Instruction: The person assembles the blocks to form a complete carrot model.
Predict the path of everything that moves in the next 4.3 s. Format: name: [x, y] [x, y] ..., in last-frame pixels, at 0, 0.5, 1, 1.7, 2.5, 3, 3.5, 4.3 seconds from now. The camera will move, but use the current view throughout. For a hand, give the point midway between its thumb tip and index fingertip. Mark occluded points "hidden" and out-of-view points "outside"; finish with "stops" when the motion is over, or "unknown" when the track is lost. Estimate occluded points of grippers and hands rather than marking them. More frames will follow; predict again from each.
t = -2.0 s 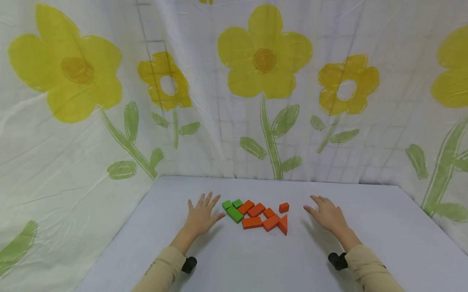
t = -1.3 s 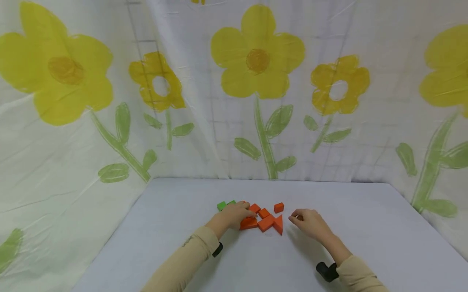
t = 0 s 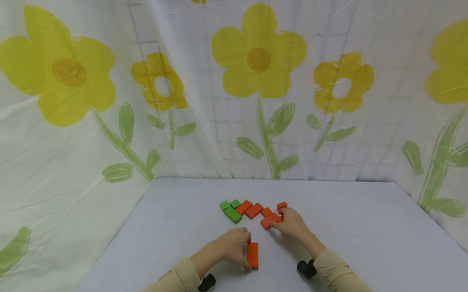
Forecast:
orange rectangular block: [268, 221] [269, 221] [267, 220] [264, 255] stops
orange rectangular block: [254, 211] [254, 211] [254, 211] [254, 211] [253, 211] [252, 211] [262, 216] [275, 255]
right hand: [271, 220] [269, 225] [265, 222] [261, 256] [254, 210] [252, 215] [261, 219] [274, 258]

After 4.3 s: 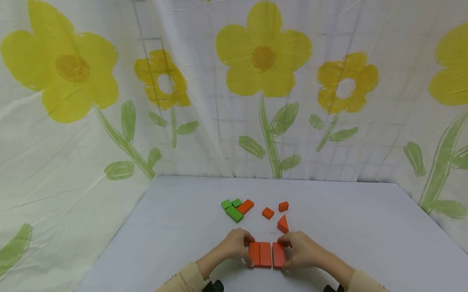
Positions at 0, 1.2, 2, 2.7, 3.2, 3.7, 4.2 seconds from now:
small orange square block: [284, 207] [283, 206] [288, 210] [273, 250] [264, 280] [262, 280] [259, 274]
right hand: [276, 257] [278, 206] [286, 210] [270, 251] [262, 283] [261, 285] [257, 278]

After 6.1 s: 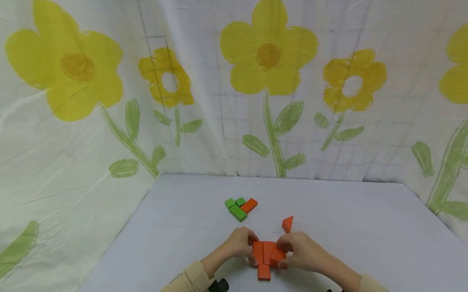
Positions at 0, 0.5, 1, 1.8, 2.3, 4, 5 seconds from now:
orange rectangular block: [249, 206] [249, 206] [249, 206] [249, 206] [248, 207] [271, 288] [270, 286]
small orange square block: [278, 254] [279, 277] [277, 276] [276, 272] stops
right hand: [274, 259] [274, 281] [274, 280] [266, 244] [249, 205] outside unknown

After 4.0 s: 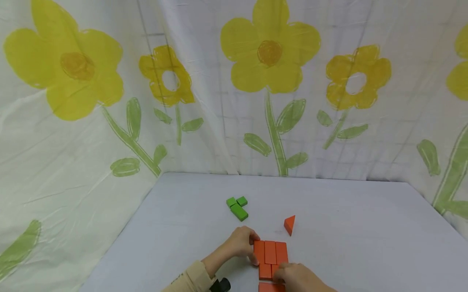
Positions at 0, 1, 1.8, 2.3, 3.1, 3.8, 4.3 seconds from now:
orange triangular block: [290, 225] [290, 225] [291, 225] [296, 227] [290, 231] [292, 239] [275, 281]

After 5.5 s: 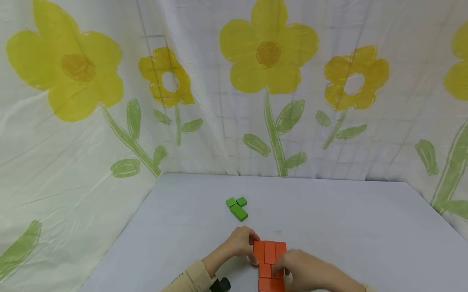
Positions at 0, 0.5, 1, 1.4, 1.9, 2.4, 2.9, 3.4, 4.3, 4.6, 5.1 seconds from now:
green rectangular block: [239, 212] [239, 212] [241, 214] [261, 222] [269, 233] stops
small green square block: [242, 201] [242, 201] [242, 201] [242, 201] [242, 201] [242, 201] [242, 201] [242, 204] [247, 213] [256, 223] [257, 227]
right hand: [272, 284] [246, 216] [248, 217] [264, 223] [272, 235] [270, 237] [254, 211] [239, 208] [246, 213] [254, 224] [255, 226]

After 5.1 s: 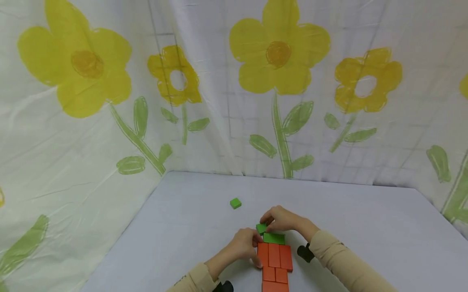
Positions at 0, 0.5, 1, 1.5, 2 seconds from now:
small green square block: [235, 203] [235, 203] [235, 203] [236, 206] [266, 208]
right hand: [260, 228] [259, 229] [247, 210] [235, 208] [263, 209]

